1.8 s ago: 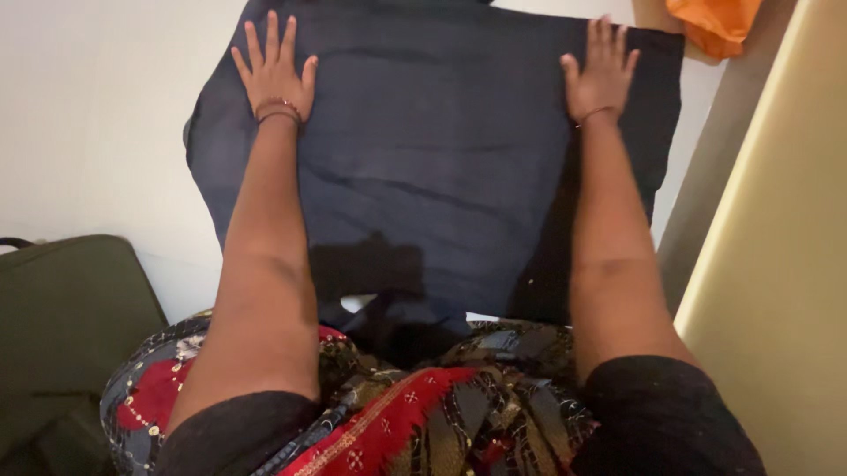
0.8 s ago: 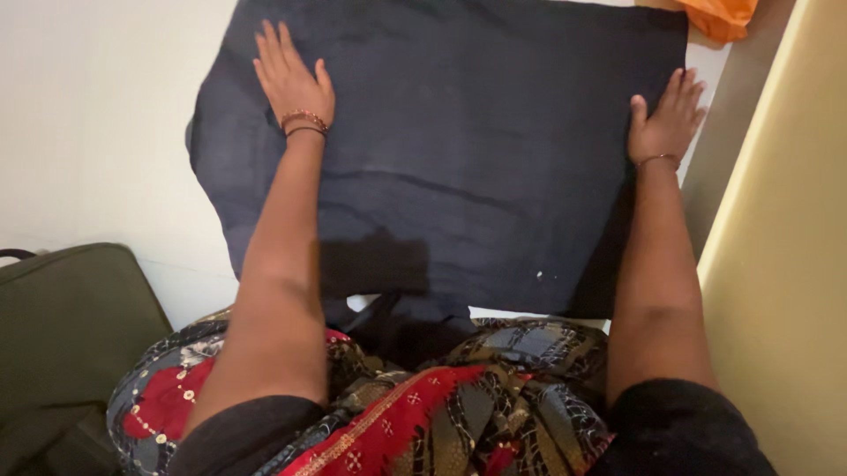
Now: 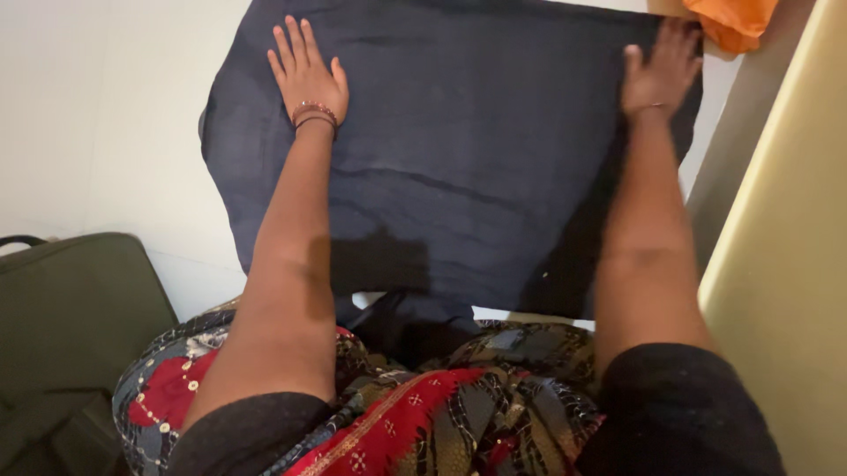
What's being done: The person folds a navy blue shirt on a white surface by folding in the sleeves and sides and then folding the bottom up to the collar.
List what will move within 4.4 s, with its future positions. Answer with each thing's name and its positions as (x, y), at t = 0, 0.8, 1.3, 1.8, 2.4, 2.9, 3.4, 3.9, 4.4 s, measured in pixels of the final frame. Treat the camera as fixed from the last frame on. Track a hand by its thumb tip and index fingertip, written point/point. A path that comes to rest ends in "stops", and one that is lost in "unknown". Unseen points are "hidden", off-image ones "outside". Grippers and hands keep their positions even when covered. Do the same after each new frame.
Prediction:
navy blue shirt: (450, 148) (448, 133) (449, 133) (451, 137) (447, 151) (446, 157) (447, 162) (450, 164) (461, 169)
left hand: (335, 62)/(299, 22) (391, 105)/(385, 62) (422, 192)/(405, 146) (375, 201)/(360, 160) (375, 254)/(367, 250) (411, 283)/(417, 267) (372, 225)/(369, 218) (388, 254)/(371, 226) (364, 239)/(354, 220)
right hand: (628, 46)/(675, 14) (525, 112)/(543, 73) (447, 168)/(464, 127) (596, 167)/(626, 142) (539, 262)/(541, 257) (538, 245)/(540, 239) (538, 257)/(536, 251) (485, 280)/(480, 270) (456, 202)/(447, 205)

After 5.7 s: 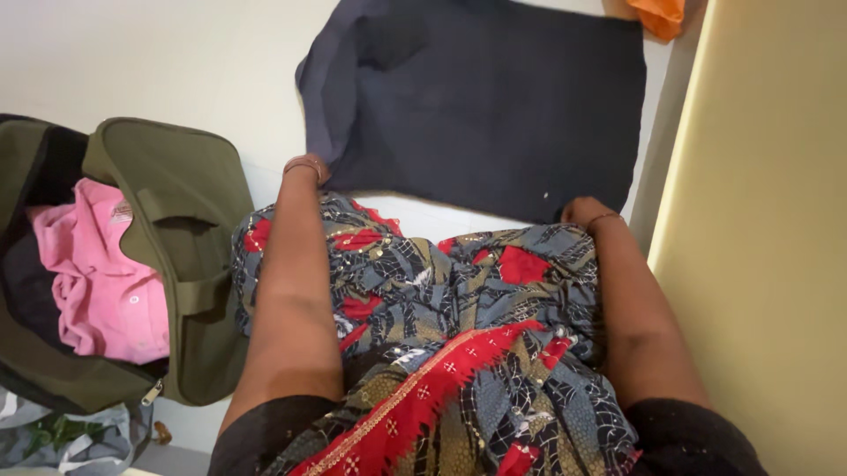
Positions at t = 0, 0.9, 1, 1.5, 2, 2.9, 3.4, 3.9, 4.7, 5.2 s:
left hand: (327, 168)/(314, 167) (310, 89)/(311, 77) (313, 71)/(316, 56) (313, 114)/(292, 94) (299, 163)/(289, 151) (308, 124)/(300, 116) (313, 95)/(301, 87) (290, 138)/(273, 123) (280, 167)/(267, 152) (403, 145)/(402, 149)
right hand: (566, 225)/(567, 224) (585, 207)/(585, 200) (593, 192)/(594, 185) (606, 177)/(635, 155) (605, 212)/(636, 178) (596, 191)/(626, 174) (620, 167)/(633, 164) (612, 202)/(644, 175) (613, 227)/(634, 194) (560, 188)/(563, 171)

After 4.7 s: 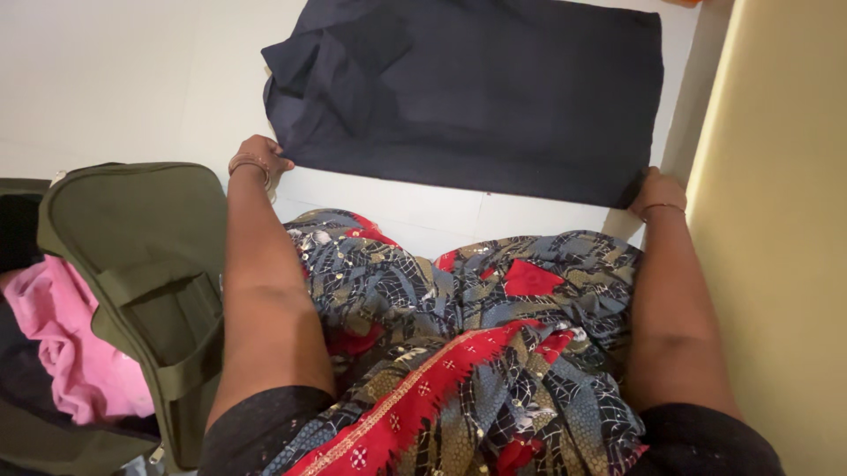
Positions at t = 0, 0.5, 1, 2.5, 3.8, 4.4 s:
navy blue shirt: (470, 95) (495, 99) (488, 91) (483, 105) (486, 94) (485, 96)
left hand: (292, 168)/(278, 153) (412, 139)/(411, 143) (372, 148)/(354, 148) (394, 173)/(381, 143) (435, 162)/(440, 125) (432, 167)/(435, 128)
right hand: (630, 210)/(650, 175) (573, 173)/(575, 155) (587, 165)/(584, 184) (500, 163)/(500, 194) (469, 180)/(476, 141) (567, 197)/(579, 154)

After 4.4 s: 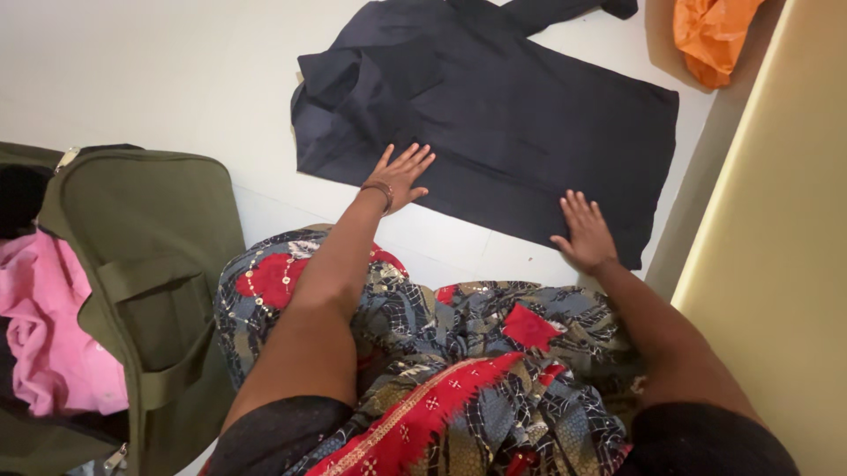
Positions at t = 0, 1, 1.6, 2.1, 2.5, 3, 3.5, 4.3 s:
navy blue shirt: (484, 132) (474, 118) stops
left hand: (426, 191)/(433, 155) (343, 180)/(365, 147) (304, 170)/(324, 141) (354, 163)/(362, 149) (437, 192)/(451, 159) (406, 177)/(413, 144) stops
right hand: (550, 236)/(564, 198) (565, 243)/(584, 202) (567, 241)/(585, 201) (569, 234)/(583, 195) (569, 232)/(583, 194) (573, 229)/(584, 190) (474, 206)/(476, 168) (534, 227)/(535, 189)

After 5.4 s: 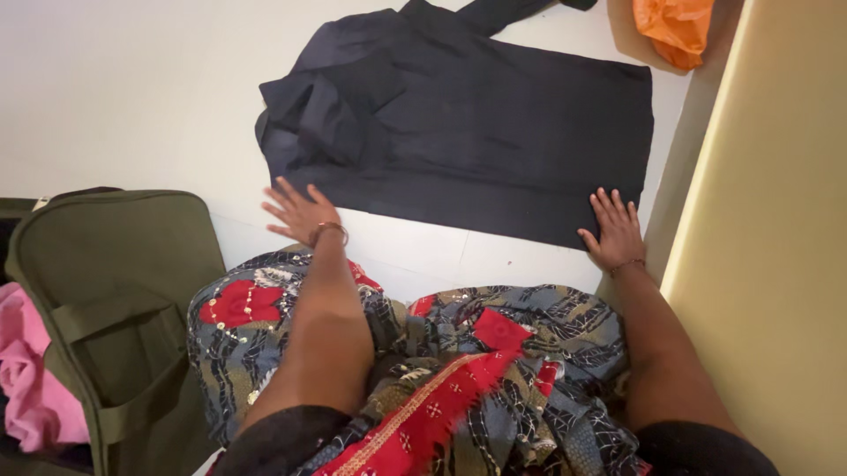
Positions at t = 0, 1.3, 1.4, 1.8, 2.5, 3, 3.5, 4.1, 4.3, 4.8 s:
navy blue shirt: (458, 132) (459, 139) (462, 139) (461, 136) (454, 130) (456, 135) (457, 131) (458, 131) (465, 137) (439, 127)
right hand: (580, 230)/(594, 194) (496, 211)/(498, 179) (449, 227)/(449, 187) (493, 236)/(495, 195) (585, 187)/(611, 171) (495, 233)/(504, 194) (598, 205)/(631, 181) (413, 86)/(420, 73) (396, 80)/(418, 63) (553, 86)/(549, 106)

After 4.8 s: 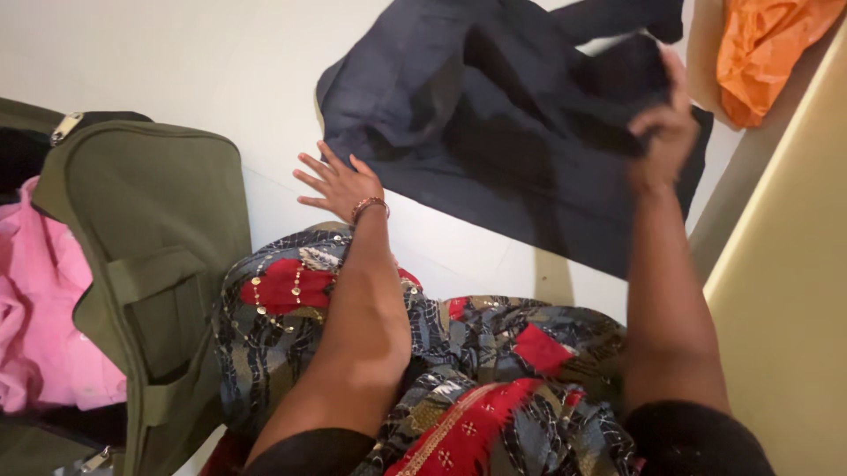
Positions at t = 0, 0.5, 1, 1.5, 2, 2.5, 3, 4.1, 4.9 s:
navy blue shirt: (510, 132) (511, 128) (509, 133) (515, 139) (521, 134) (518, 132) (509, 127) (532, 136) (515, 131)
left hand: (352, 160)/(318, 144) (348, 158)/(313, 142) (346, 162)/(312, 146) (346, 160)/(313, 143) (345, 162)/(312, 145) (343, 164)/(308, 139) (327, 160)/(328, 146) (371, 154)/(374, 146) (417, 157)/(423, 115)
right hand: (643, 114)/(634, 133) (646, 202)/(656, 198) (618, 179)/(645, 173) (615, 171)/(640, 176) (714, 198)/(770, 170) (656, 237)/(656, 232) (632, 244)/(634, 234) (653, 234)/(661, 223) (553, 221)/(578, 181)

